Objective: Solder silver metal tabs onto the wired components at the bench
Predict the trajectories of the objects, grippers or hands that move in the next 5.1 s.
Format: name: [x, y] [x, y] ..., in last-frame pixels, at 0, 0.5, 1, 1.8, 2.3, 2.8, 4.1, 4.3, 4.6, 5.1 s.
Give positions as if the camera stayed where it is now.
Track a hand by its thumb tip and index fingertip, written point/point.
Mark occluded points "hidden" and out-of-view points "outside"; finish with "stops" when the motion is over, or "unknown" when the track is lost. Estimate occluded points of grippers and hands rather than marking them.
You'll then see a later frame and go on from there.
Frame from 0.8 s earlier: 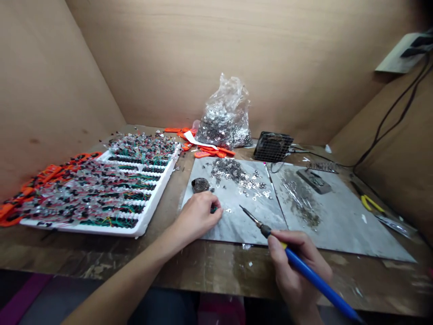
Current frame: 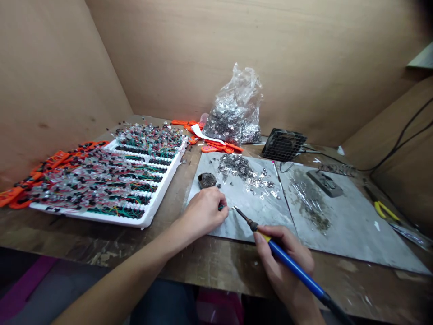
blue soldering iron: [276, 248] [275, 249] [284, 252] [263, 197] [263, 201] [259, 190] [304, 259] [298, 250] [292, 229] [285, 228]
small black wired component: [221, 207] [221, 207] [221, 207] [222, 203] [222, 204] [222, 203] [232, 209] [235, 212] [237, 218] [236, 219]
left hand: [225, 208]/[226, 211] [225, 208]/[226, 211] [225, 207]/[226, 211] [227, 203]/[227, 207] [226, 204]/[226, 207] [226, 202]/[226, 207] [239, 209]/[240, 214] [247, 213]/[247, 218] [255, 221]/[252, 227] [253, 228]/[250, 233]
right hand: [257, 235]/[259, 233] [256, 234]/[258, 233] [266, 234]/[269, 233] [257, 194]/[252, 174] [254, 201]/[252, 179] [255, 187]/[250, 169] [285, 247]/[297, 227] [276, 240]/[292, 218] [268, 226]/[282, 201] [266, 221]/[274, 199]

